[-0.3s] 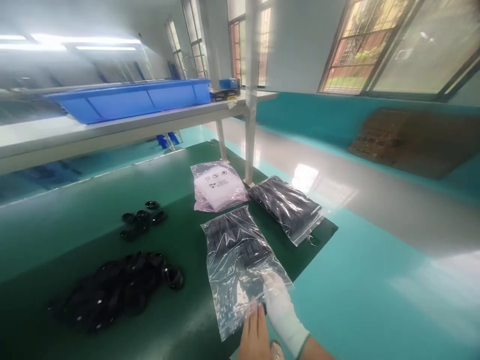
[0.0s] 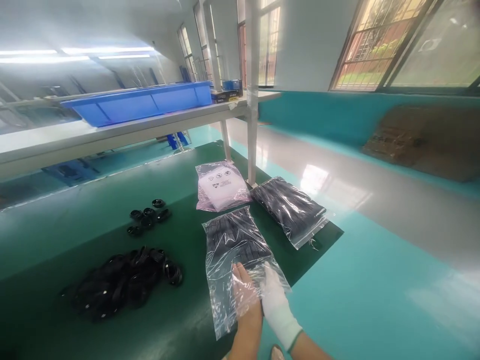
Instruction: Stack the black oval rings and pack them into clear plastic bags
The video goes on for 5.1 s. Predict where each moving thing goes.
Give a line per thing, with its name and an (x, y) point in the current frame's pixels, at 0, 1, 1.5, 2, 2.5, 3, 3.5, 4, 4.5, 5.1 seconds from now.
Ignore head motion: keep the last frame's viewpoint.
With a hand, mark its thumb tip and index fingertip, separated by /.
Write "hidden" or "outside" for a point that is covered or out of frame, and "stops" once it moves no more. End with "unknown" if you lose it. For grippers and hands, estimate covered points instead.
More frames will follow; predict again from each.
small stack of black oval rings: hidden hidden hidden (156, 290) (139, 336) (112, 355) (114, 348) outside outside outside
stack of black oval rings: (173, 273) (173, 273) (173, 273) (173, 273) (173, 273) (173, 273) (173, 273) (173, 273) (173, 273) (174, 287)
left hand: (248, 281)/(238, 262) (247, 262)/(238, 251) (250, 271)/(243, 257) (167, 302)/(172, 295) outside/(138, 351) (112, 348)/(128, 333) (105, 354)/(110, 356) outside outside/(102, 342) (115, 357)/(131, 347)
right hand: (261, 277)/(264, 262) (256, 282)/(261, 257) (263, 296)/(257, 282) unknown

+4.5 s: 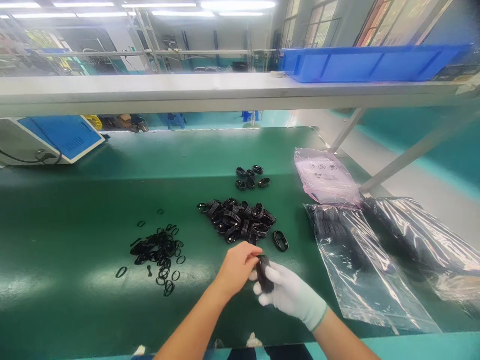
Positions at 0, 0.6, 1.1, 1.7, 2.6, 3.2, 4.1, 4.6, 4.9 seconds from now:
small stack of black oval rings: (265, 274) (251, 278) hidden hidden (255, 273) (269, 266) hidden hidden hidden
stack of black oval rings: (281, 241) (279, 240) (278, 256) (272, 274) (277, 263) (275, 266) (273, 265) stops
left hand: (252, 259)/(262, 253) (248, 265)/(256, 265) (269, 267)/(278, 255) (262, 263)/(274, 253) (248, 293)/(258, 259) (273, 284)/(267, 251) (244, 277)/(254, 275) (265, 286)/(261, 253) (266, 287)/(263, 254)
right hand: (270, 270)/(256, 266) (282, 245)/(284, 239) (283, 266)/(274, 238) (277, 271)/(266, 262) (272, 267)/(275, 255) (276, 265)/(275, 253) (273, 268)/(273, 257) stops

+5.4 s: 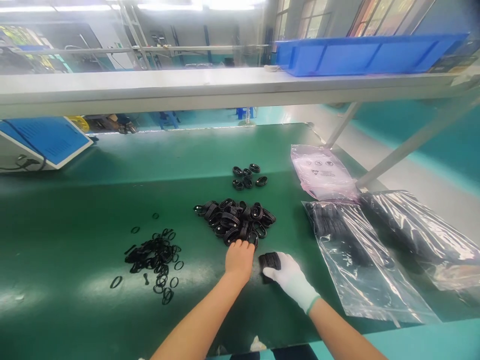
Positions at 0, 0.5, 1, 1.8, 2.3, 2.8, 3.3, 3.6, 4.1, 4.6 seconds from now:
left hand: (251, 256)/(255, 255) (259, 288)/(260, 288) (260, 289)/(257, 254) (262, 290)/(258, 255) (221, 253)/(227, 246) (233, 298)/(234, 263) (254, 293)/(254, 259) (254, 293)/(254, 259) (253, 294)/(252, 258) (254, 290)/(252, 258)
right hand: (268, 269)/(271, 258) (267, 268)/(272, 259) (261, 268)/(273, 260) (263, 274)/(272, 261) (262, 274)/(272, 261) (262, 274)/(273, 261) (263, 273)/(274, 259) (259, 273)/(279, 252) (257, 274)/(281, 251) (263, 263)/(274, 255)

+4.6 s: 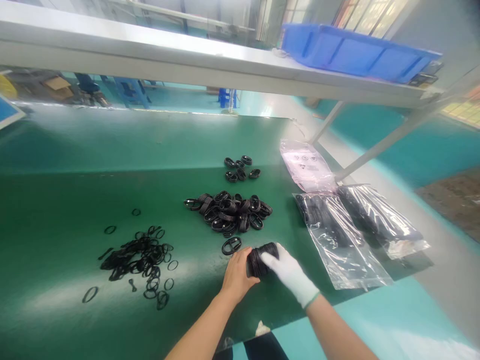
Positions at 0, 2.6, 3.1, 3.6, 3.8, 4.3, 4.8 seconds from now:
clear plastic bag partly filled with black rings: (334, 238) (334, 238) (329, 237) (330, 241) (329, 238) (325, 232) (325, 236)
stack of black oval rings: (263, 260) (327, 236) (325, 242) (318, 235) (326, 237) (324, 229) (324, 226)
left hand: (256, 280)/(253, 250) (331, 248)/(333, 241) (329, 272)/(330, 279) (325, 264)/(327, 264) (328, 230)/(334, 227) (332, 235)/(341, 217) (336, 222)/(336, 215)
right hand: (265, 254)/(273, 245) (326, 242)/(343, 229) (325, 249)/(341, 230) (316, 239)/(334, 229) (334, 240)/(330, 229) (335, 237)/(333, 226) (333, 233)/(334, 229)

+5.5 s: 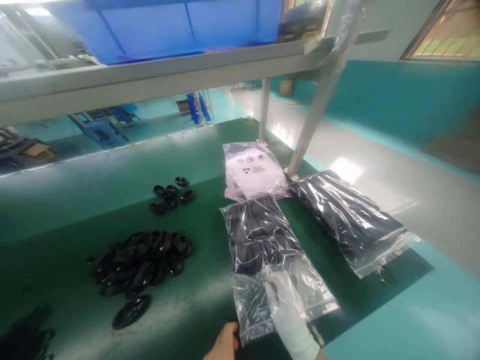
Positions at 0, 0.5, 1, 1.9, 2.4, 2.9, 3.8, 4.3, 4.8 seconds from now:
clear plastic bag partly filled with black rings: (272, 266) (275, 265) (274, 264) (271, 272) (273, 271) (269, 273) (277, 270) (280, 272) (270, 276)
stack of black oval rings: (253, 255) (253, 255) (253, 255) (249, 266) (251, 262) (251, 264) (251, 264) (251, 264) hidden
stack of black oval rings: (131, 311) (131, 311) (131, 311) (131, 311) (131, 311) (131, 311) (131, 311) (131, 311) (136, 342)
left hand: (240, 347)/(235, 315) (245, 332)/(253, 334) (247, 334)/(254, 341) (237, 268)/(233, 271) (239, 265)/(237, 274) (223, 265)/(224, 274) (231, 270)/(229, 273) (176, 311)/(178, 309) (129, 354)/(130, 352)
right hand: (269, 283)/(265, 274) (256, 284)/(253, 282) unknown

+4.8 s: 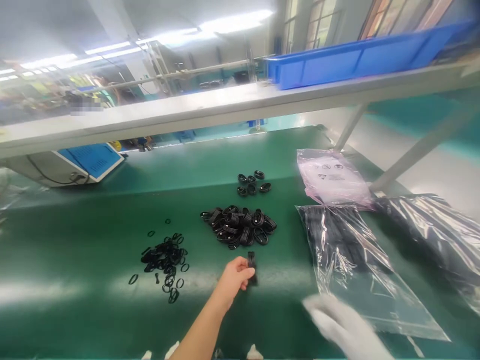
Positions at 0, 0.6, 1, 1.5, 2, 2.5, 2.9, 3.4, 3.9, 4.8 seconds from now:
stack of black oval rings: (252, 268) (250, 287) (269, 272) (264, 276) (263, 275) (263, 273) (261, 273) (259, 276) (259, 274) (255, 275)
left hand: (252, 272)/(250, 271) (236, 274)/(248, 271) (238, 249)/(242, 249) (246, 277)/(242, 255) (256, 293)/(260, 261) (255, 292)/(260, 262) (250, 241)/(256, 232) (250, 273)/(250, 272) (247, 244)/(248, 243) (242, 295)/(242, 296)
right hand: (300, 309)/(293, 286) (242, 295)/(242, 280) (266, 277)/(266, 263) (262, 281)/(262, 270) (263, 277)/(261, 265) (261, 275)/(261, 264) (259, 275)/(261, 264) (259, 278)/(261, 267) (255, 280)/(262, 267) (253, 279)/(261, 269)

